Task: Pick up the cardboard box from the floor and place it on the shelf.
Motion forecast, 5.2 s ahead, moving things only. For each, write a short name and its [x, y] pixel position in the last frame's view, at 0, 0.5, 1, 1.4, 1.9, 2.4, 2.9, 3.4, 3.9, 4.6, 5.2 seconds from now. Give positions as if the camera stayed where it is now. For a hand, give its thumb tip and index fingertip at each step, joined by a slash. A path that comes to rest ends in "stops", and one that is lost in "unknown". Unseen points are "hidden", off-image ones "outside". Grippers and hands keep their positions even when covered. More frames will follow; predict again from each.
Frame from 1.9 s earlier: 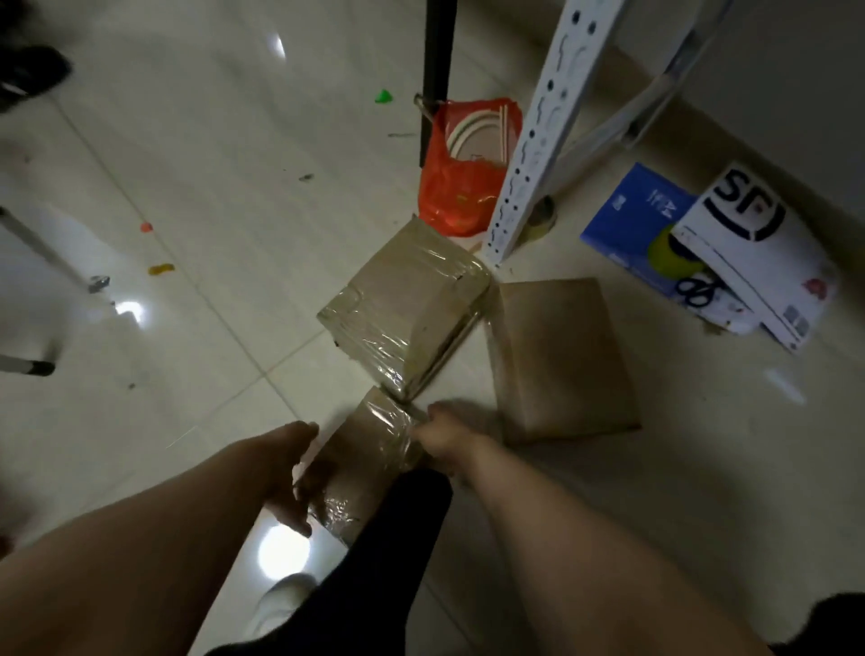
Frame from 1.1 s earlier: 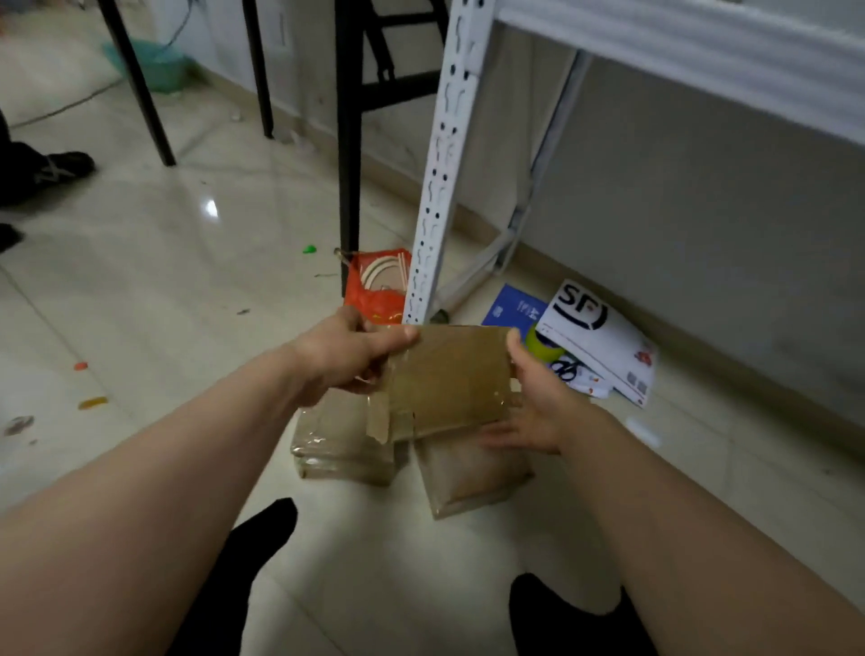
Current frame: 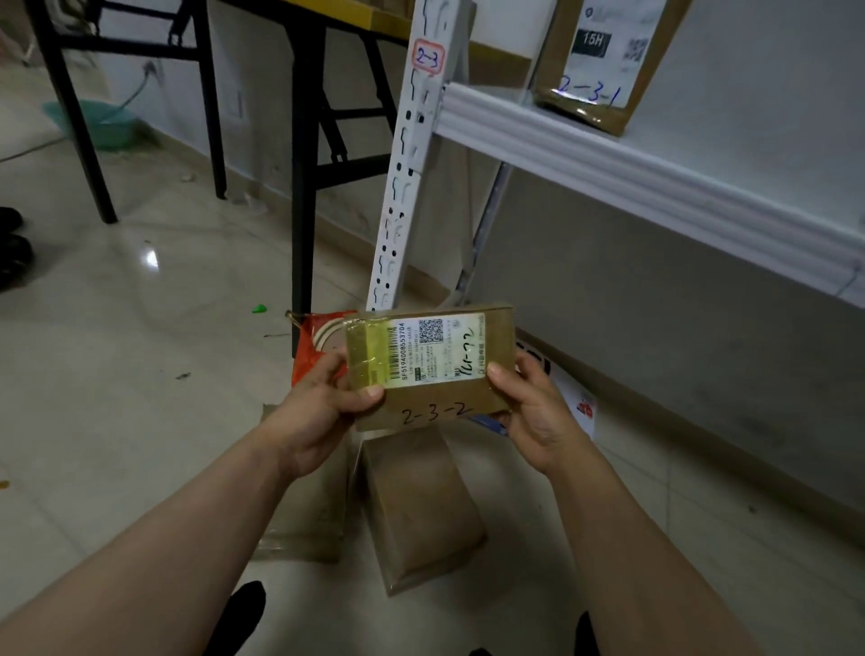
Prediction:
flat cardboard box marked 2-3-2: [432, 367] [591, 201] [842, 72] [814, 104] [809, 106] [733, 107] stops
taped cardboard box marked 2-2-1: [311, 500] [311, 500] [311, 500] [311, 500] [311, 500] [311, 500] [305, 468] [299, 500] [305, 396] [324, 358] [392, 376]
left hand: [381, 396]/[381, 349] [508, 227]/[479, 188] [714, 108]/[717, 8] [694, 153]/[695, 66] [693, 151]/[687, 66] [423, 364]/[435, 357] [287, 483]/[251, 478] [249, 465]/[257, 506] [269, 384]/[258, 406] [285, 383]/[303, 376] [259, 326]/[341, 343]
right hand: [485, 370]/[487, 348] [691, 216]/[719, 181] outside [835, 181]/outside [816, 182]/outside [464, 367]/[459, 373] [343, 495]/[343, 491] [311, 507]/[327, 508] [332, 447]/[349, 426] [428, 339]/[396, 368] [479, 343]/[447, 350]

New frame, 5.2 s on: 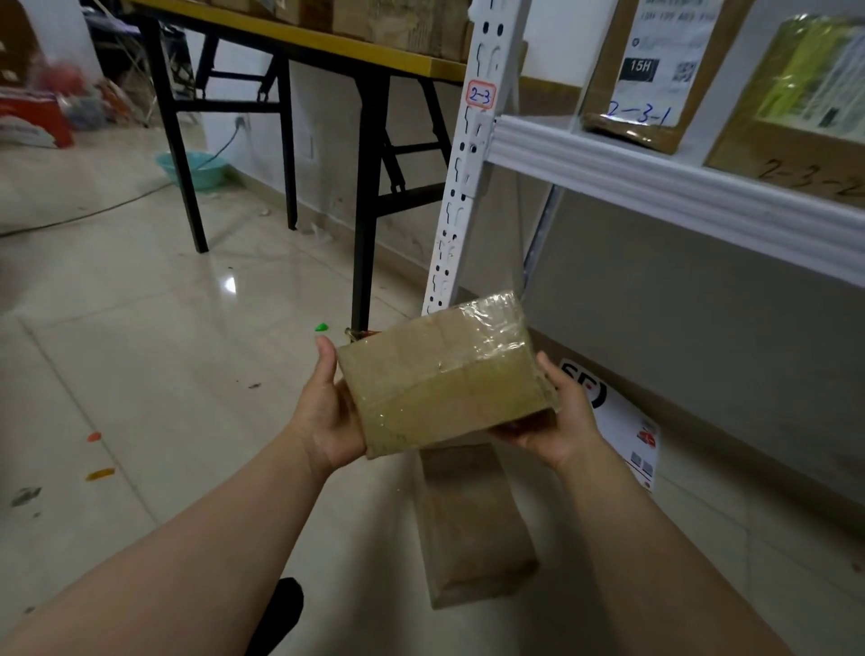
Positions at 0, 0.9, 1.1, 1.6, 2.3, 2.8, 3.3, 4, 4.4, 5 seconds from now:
taped cardboard box marked 2-2-1: [446, 375] [470, 378] [474, 386] [462, 420] [404, 317] outside hidden hidden hidden outside
left hand: [328, 335]/[398, 353] [395, 396]/[403, 345] [406, 371]/[427, 366] [429, 389]/[432, 393] [346, 313]/[348, 309] unknown
right hand: [529, 356]/[497, 363] [557, 346]/[512, 361] [547, 365]/[523, 355] [515, 374]/[498, 379] [482, 295]/[483, 303] unknown

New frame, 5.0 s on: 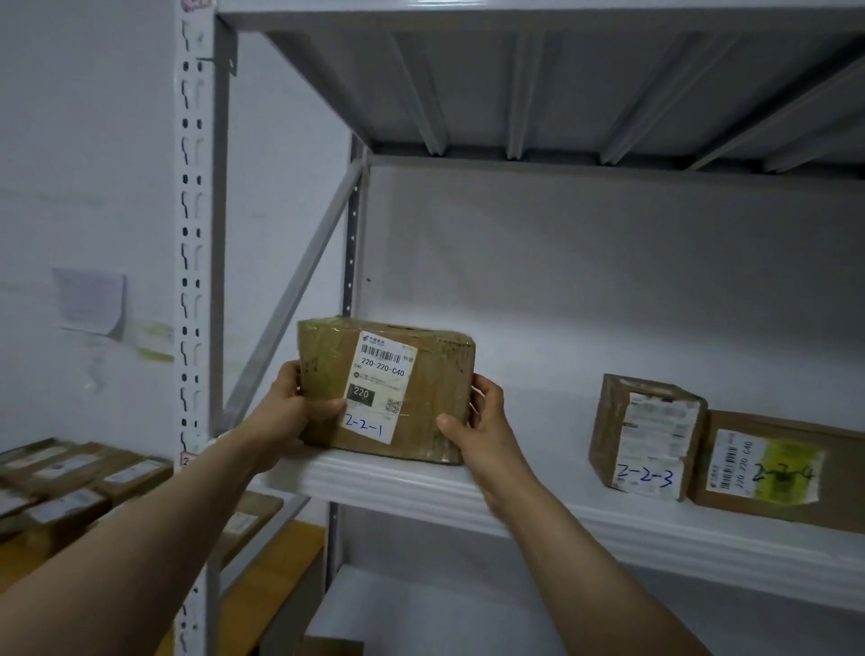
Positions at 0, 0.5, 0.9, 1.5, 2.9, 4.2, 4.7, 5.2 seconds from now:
taped cardboard box marked 2-2-1: [387, 390] [389, 384] [404, 384] stops
tall cardboard box marked 2-2-2: outside outside outside outside outside outside outside [54, 619]
left hand: [343, 406]/[322, 367] [319, 422]/[309, 377] [303, 476]/[289, 428] outside outside outside outside outside/[2, 617]
right hand: [442, 413]/[468, 372] [438, 425]/[461, 382] [433, 449]/[441, 447] outside outside outside outside/[214, 646] [186, 507]/[280, 466]

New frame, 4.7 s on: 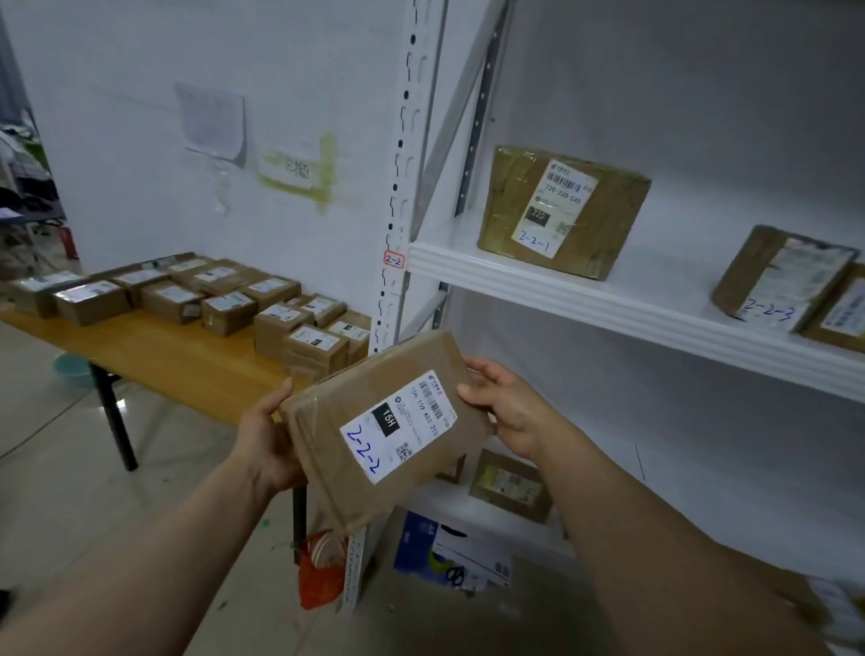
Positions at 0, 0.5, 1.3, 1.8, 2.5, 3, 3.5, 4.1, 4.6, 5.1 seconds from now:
taped cardboard box marked 2-2-1: [561, 212] [561, 212] [561, 212] [561, 212] [561, 212] [561, 212] [561, 212] [531, 219] [539, 208] [539, 208]
tall cardboard box marked 2-2-2: [388, 427] [431, 309] [850, 116] [794, 206] [752, 231] [719, 223] [710, 220] [698, 220] [705, 213] [705, 213]
small cardboard box marked 2-2-3: [784, 280] [784, 280] [784, 280] [784, 280] [784, 280] [784, 280] [784, 280] [784, 280] [784, 280] [803, 285]
left hand: [305, 381]/[336, 404] [343, 322]/[363, 315] [761, 193]/[714, 106] [761, 250]/[684, 173] [695, 261]/[684, 151] [685, 228]/[725, 110] [669, 222]/[709, 116] [604, 205]/[622, 166] [670, 176]/[653, 100] [819, 258]/[824, 245]
right hand: [455, 394]/[454, 363] [498, 257]/[514, 253] outside [822, 216]/[816, 196] [757, 250]/outside [736, 236]/[809, 127] [729, 225]/[778, 124] [719, 217]/[743, 144] [750, 189]/[799, 105] [837, 273]/[838, 235]

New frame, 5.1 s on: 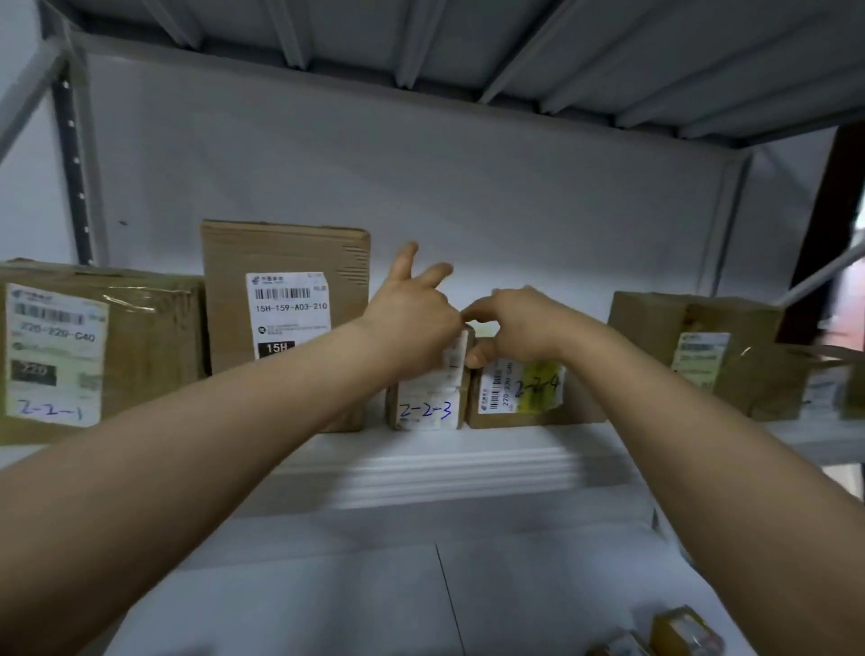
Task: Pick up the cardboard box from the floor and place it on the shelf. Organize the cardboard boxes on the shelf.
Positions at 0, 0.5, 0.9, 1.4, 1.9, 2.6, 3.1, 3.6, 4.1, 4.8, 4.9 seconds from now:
small cardboard box marked 2-2-3: [430, 381] [417, 381] [441, 363] stops
low cardboard box with yellow tape marked 2-2-4: [537, 385] [537, 385] [535, 382] [536, 384] [532, 385] [631, 352] stops
cardboard box marked 2-2-5: [692, 349] [692, 349] [692, 349] [692, 349] [692, 349] [670, 361] [648, 360] stops
small long cardboard box with white label: [808, 381] [808, 381] [808, 381] [808, 381] [808, 381] [808, 381] [808, 381] [808, 381] [828, 381] [800, 378] [798, 378]
left hand: [437, 344]/[443, 327] [411, 328]/[413, 323] [530, 345]/[527, 324] [499, 333]/[518, 326] [484, 335]/[496, 326] [698, 334]/[692, 266] [646, 335]/[638, 289] [643, 339]/[634, 256] [721, 335]/[753, 289] [708, 336]/[729, 296] [707, 339]/[729, 297]
right hand: [462, 356]/[457, 311] [431, 360]/[435, 323] [568, 366]/[547, 322] [566, 341]/[544, 334] [545, 336]/[529, 329] [732, 333]/[720, 273] [712, 332]/[702, 293] [726, 318]/[699, 282] [794, 382]/[757, 342] [738, 384]/[715, 342] [736, 386]/[716, 344]

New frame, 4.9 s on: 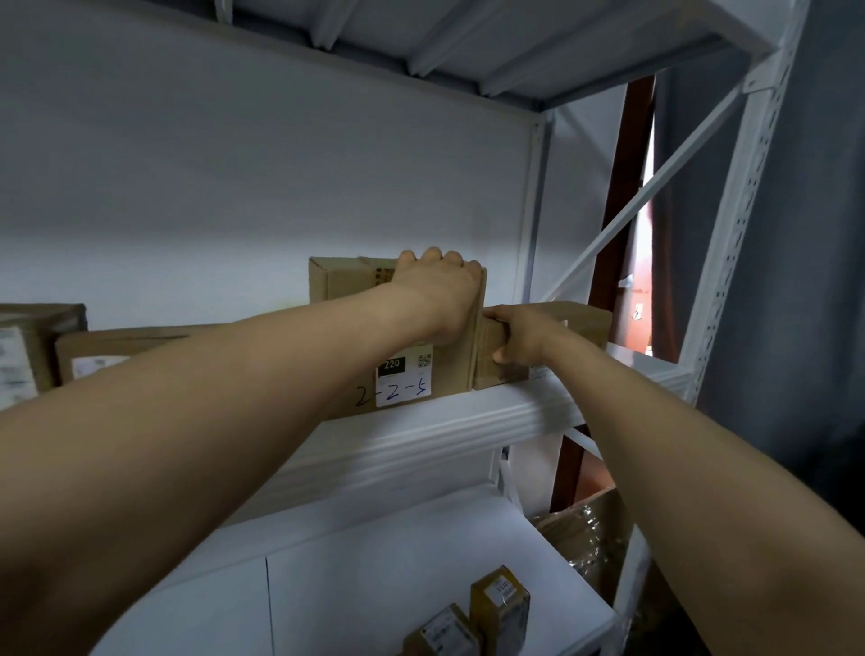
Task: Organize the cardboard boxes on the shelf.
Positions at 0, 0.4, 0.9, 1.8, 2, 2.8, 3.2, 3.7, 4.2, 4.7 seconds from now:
left hand: [443, 310]/[470, 261] [428, 237]/[439, 217] unknown
right hand: [495, 357]/[484, 313] [519, 280]/[513, 272] unknown

